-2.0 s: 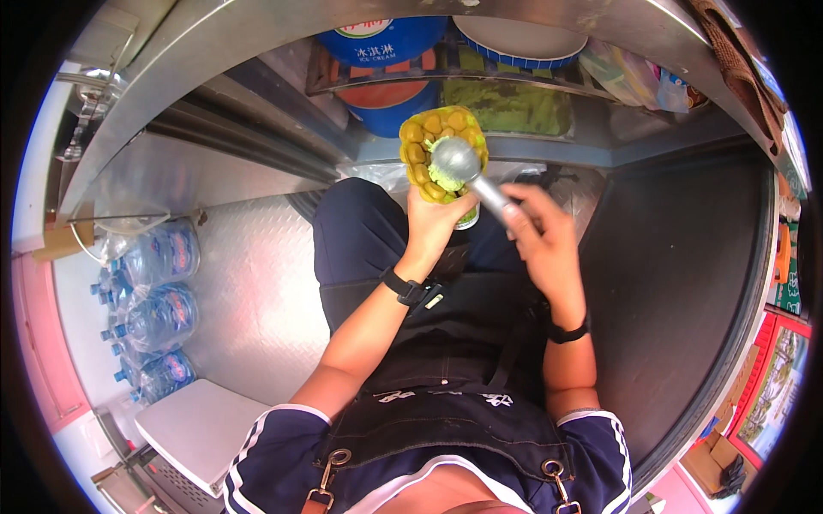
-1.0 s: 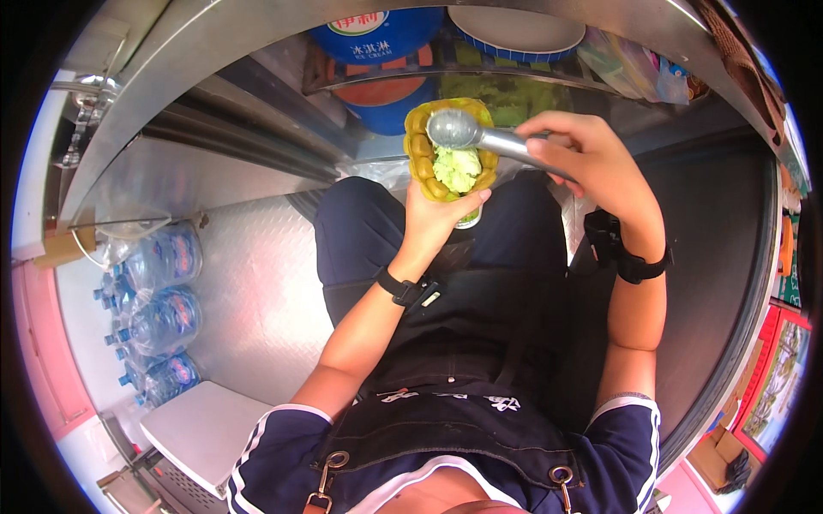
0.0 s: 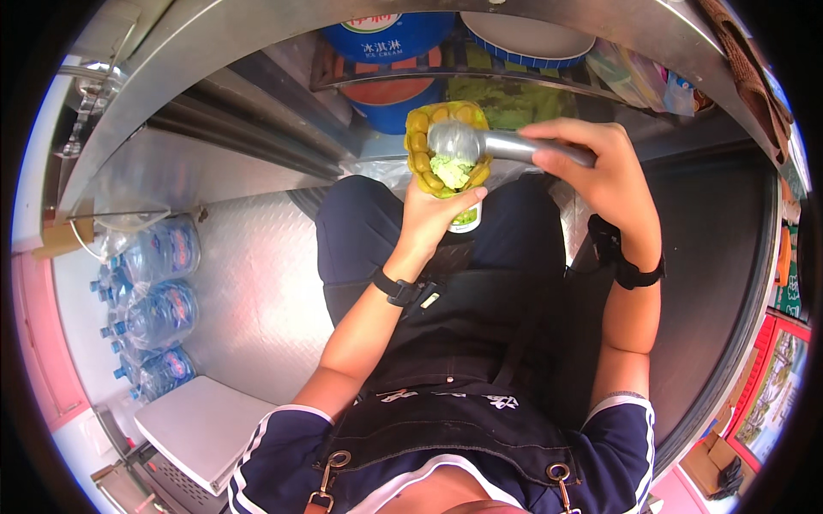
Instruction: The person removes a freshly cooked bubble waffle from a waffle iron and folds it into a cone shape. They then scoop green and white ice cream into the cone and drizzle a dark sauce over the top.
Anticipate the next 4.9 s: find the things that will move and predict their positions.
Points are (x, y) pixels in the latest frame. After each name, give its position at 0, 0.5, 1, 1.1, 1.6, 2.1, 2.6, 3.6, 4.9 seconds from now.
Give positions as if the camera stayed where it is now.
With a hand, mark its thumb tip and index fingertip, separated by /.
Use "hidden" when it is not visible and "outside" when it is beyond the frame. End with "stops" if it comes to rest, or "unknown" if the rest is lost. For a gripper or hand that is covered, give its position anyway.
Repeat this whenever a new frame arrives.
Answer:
bubble waffle cone in paper cup: (447, 152) (428, 154) (371, 193) (371, 197) (340, 183) (327, 206) (326, 209) (385, 148) (392, 123)
metal ice cream scoop: (505, 145) (479, 168) (442, 114) (424, 94) hidden hidden hidden hidden hidden
left hand: (483, 193)/(465, 159) (470, 188)/(433, 156) (409, 227)/(379, 192) (406, 229)/(371, 194) (370, 218)/(337, 175) (360, 236)/(329, 197) (353, 243)/(323, 198) (388, 192)/(380, 127) (396, 160)/(388, 111)
right hand: (539, 153)/(534, 134) (506, 176)/(498, 173) (455, 131)/(454, 110) (432, 109)/(436, 89) (373, 73)/(375, 62) (382, 77)/(386, 65) (394, 69)/(406, 51) (395, 71)/(390, 72) (418, 59)/(408, 58)

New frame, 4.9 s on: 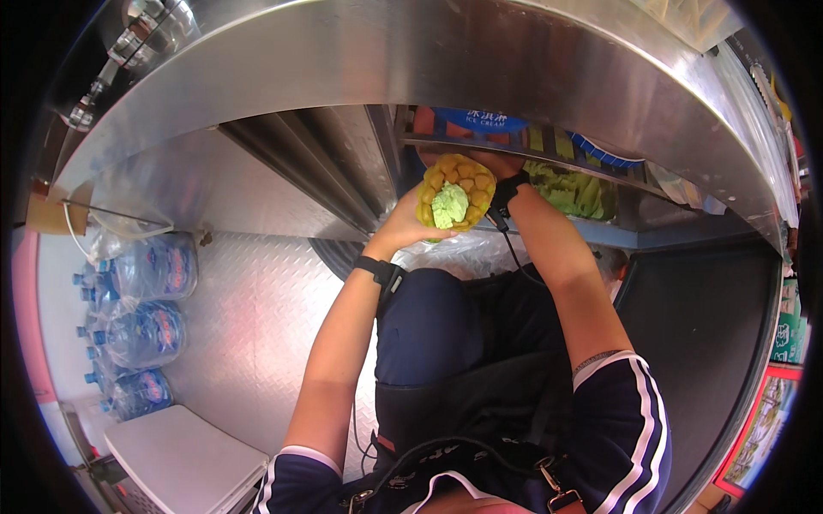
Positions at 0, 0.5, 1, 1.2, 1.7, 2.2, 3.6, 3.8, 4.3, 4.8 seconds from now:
bubble waffle cone in paper cup: (455, 194) (454, 195) (443, 194) (443, 194) (443, 193) (438, 193) (457, 200) stops
left hand: (456, 236)/(451, 179) (458, 237)/(450, 180) (450, 231)/(437, 182) (451, 232)/(437, 183) (449, 235)/(436, 182) (447, 232)/(433, 182) (456, 238)/(449, 181) (458, 243)/(453, 185) (460, 240)/(454, 182) (455, 240)/(453, 172)
right hand: (480, 125)/(467, 121) (481, 131)/(470, 125) (470, 134)/(455, 134) (472, 134)/(458, 133) (479, 133)/(465, 131) (477, 131)/(461, 131) (486, 125)/(489, 113) (483, 130)/(483, 120) (496, 116)/(496, 113) (472, 122)/(468, 125)

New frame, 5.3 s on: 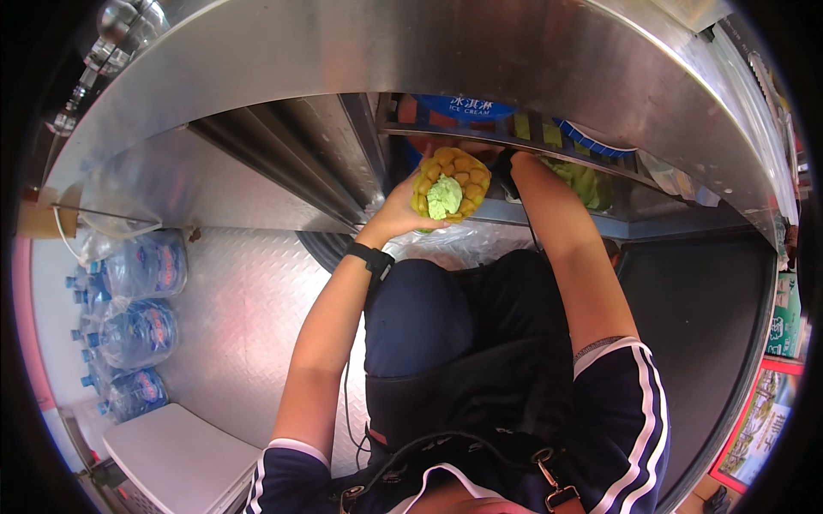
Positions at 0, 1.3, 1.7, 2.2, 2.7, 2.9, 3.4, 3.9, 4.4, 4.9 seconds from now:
bubble waffle cone in paper cup: (450, 186) (418, 205) (436, 205) (461, 185) (434, 243) (407, 292) (459, 248) (505, 182) (504, 164) (455, 225)
left hand: (449, 226)/(443, 168) (428, 245)/(415, 194) (442, 248)/(434, 189) (461, 232)/(458, 171) (442, 304)/(429, 226) (423, 352)/(412, 276) (451, 311)/(453, 221) (497, 220)/(507, 166) (492, 214)/(502, 157) (459, 280)/(456, 213)
right hand: (466, 112)/(457, 118) (471, 122)/(464, 125) (436, 123)/(430, 115) (430, 126)/(426, 117) (431, 123)/(426, 114) (437, 122)/(432, 113) (446, 126)/(438, 116) (478, 134)/(459, 127) (488, 138)/(469, 131) (452, 125)/(445, 135)

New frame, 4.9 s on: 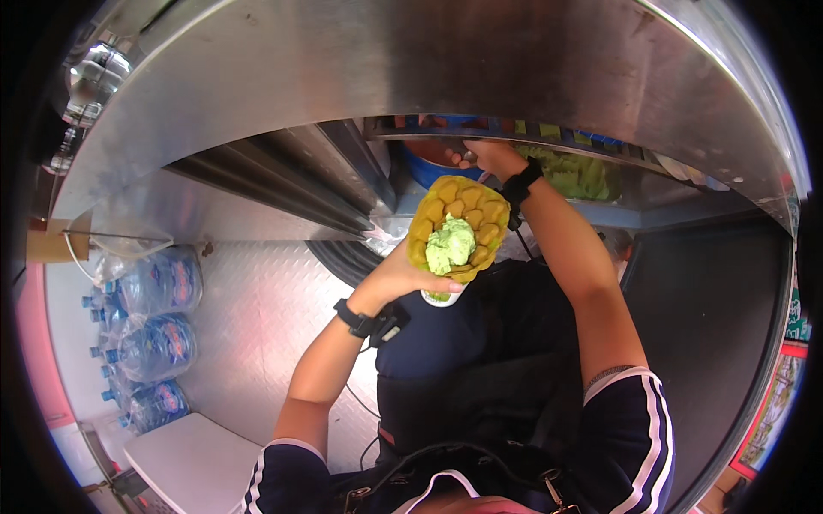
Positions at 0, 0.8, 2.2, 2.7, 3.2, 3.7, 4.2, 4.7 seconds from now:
bubble waffle cone in paper cup: (458, 231) (446, 259) (489, 274) (492, 278) (486, 269) (473, 255) (391, 282) (358, 323)
metal ice cream scoop: (465, 157) (517, 226) (562, 245) (555, 256) (545, 248) (555, 294) (519, 183) hidden
left hand: (463, 287)/(459, 218) (477, 299)/(445, 250) (519, 321)/(480, 256) (521, 324)/(482, 260) (523, 320)/(488, 254) (512, 306)/(483, 257) (435, 334)/(403, 282) (405, 362)/(376, 317)
right hand: (453, 126)/(448, 136) (531, 222)/(510, 220) (598, 264)/(588, 232) (588, 278)/(583, 246) (582, 272)/(567, 245) (583, 312)/(575, 282) (537, 200)/(533, 180) (460, 92)/(445, 84)

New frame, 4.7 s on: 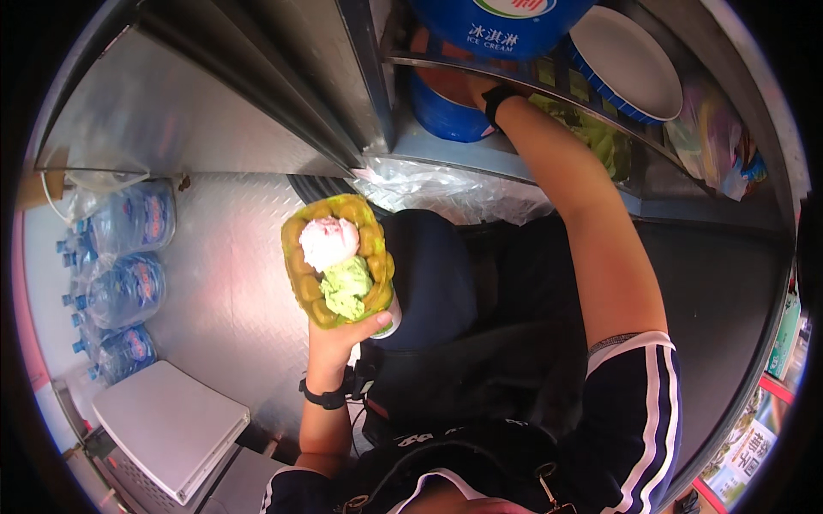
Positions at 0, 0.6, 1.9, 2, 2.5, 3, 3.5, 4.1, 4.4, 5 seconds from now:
left hand: (389, 314)/(359, 259) (380, 309)/(351, 254) (377, 314)/(351, 262) (377, 316)/(350, 265) (390, 305)/(361, 248) (378, 320)/(350, 262) (374, 312)/(348, 259) (380, 314)/(354, 260) (378, 322)/(351, 264) (373, 321)/(349, 267)
right hand: (484, 38)/(468, 28) (478, 48)/(471, 49) (502, 44)/(480, 48) (499, 53)/(480, 52) (470, 57)/(465, 62) (449, 52)/(458, 50) (467, 55)/(475, 53) (460, 66)/(463, 62) (429, 68)/(434, 62) (463, 55)/(482, 47)

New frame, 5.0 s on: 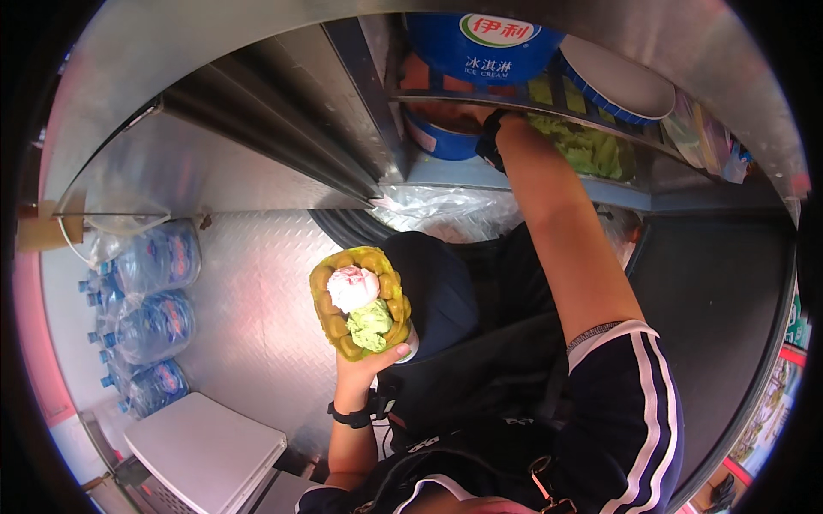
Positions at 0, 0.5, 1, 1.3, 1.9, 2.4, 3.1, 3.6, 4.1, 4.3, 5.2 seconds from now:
bubble waffle cone in paper cup: (361, 303) (359, 309) (357, 312) (355, 311) (358, 308) (363, 300) (382, 305) (392, 285) (409, 272) (434, 268) (481, 269)
metal ice cream scoop: hidden hidden hidden hidden hidden hidden hidden (473, 124) (498, 207) (502, 240) (554, 249)
blue tub of pink ice cream: (447, 125) (450, 127) hidden hidden hidden (462, 128) (453, 134) (464, 129) stops
left hand: (404, 346)/(376, 298) (404, 351)/(375, 299) (404, 354)/(376, 304) (400, 354)/(374, 304) (398, 351)/(377, 306) (404, 348)/(379, 296) (420, 354)/(396, 299) (428, 335)/(397, 280) (445, 318)/(408, 262) (469, 320)/(425, 257) (520, 324)/(476, 257)

